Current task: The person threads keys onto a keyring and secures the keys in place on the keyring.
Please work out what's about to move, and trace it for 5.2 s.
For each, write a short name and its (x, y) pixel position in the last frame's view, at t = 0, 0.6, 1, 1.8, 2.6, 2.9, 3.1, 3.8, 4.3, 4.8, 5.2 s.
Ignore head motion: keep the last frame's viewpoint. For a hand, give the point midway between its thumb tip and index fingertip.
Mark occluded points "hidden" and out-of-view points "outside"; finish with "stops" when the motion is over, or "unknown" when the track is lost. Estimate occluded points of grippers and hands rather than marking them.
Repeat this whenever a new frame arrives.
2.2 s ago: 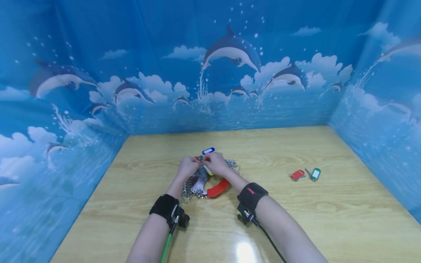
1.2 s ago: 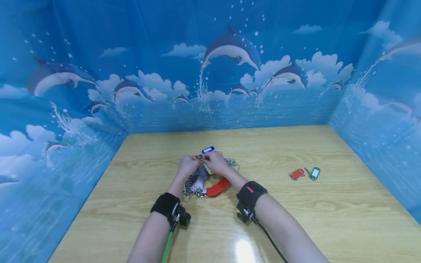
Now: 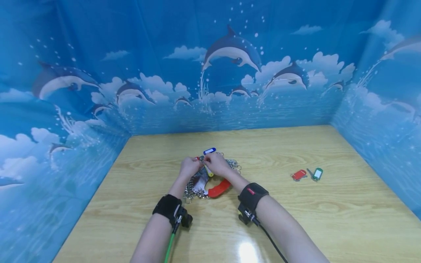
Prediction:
key with yellow tag: (209, 172) (210, 170) (208, 171) (206, 171) (206, 173) (207, 172) (207, 172) (206, 173) (204, 173) (204, 174) (197, 163)

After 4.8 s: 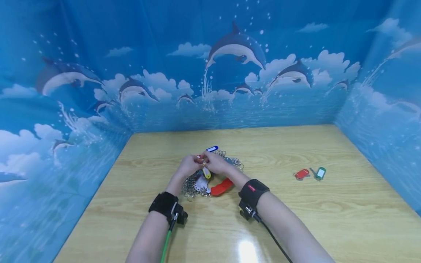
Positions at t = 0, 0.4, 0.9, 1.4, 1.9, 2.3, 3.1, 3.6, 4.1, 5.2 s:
key with yellow tag: (207, 172) (199, 161) (193, 160) (196, 158) stops
key with red tag: (302, 174) (302, 174) (302, 174) (302, 174) (302, 174) (302, 174) (303, 167) (306, 150) (284, 160) (217, 175)
left hand: (202, 166) (195, 160) (184, 163) (187, 171) (188, 175) (184, 177) (186, 174) (190, 172) (193, 171) (198, 169)
right hand: (202, 162) (204, 158) (220, 162) (273, 157) (316, 167) (309, 173) (300, 166) (305, 143) (275, 151) (209, 171)

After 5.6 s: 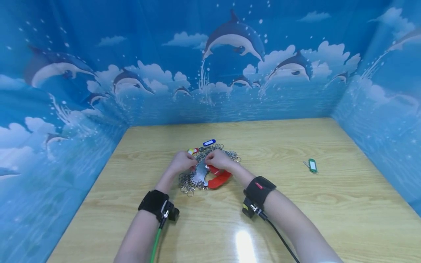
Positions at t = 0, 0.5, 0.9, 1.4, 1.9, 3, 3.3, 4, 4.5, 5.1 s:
key with red tag: (212, 169) (203, 167) (203, 167) (205, 167) (205, 168) (204, 164) (203, 163) (202, 161) stops

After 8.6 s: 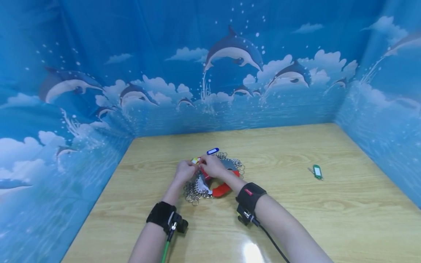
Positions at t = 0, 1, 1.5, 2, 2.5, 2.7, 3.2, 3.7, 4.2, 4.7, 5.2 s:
key with red tag: (205, 173) (204, 173) (204, 175) (204, 174) (204, 174) (204, 174) (205, 173) (205, 173) (204, 174) (202, 175) (192, 168)
left hand: (196, 170) (195, 171) (195, 171) (197, 170) (197, 170) (197, 170) (198, 172) (198, 171) (199, 170) (197, 172) (188, 167)

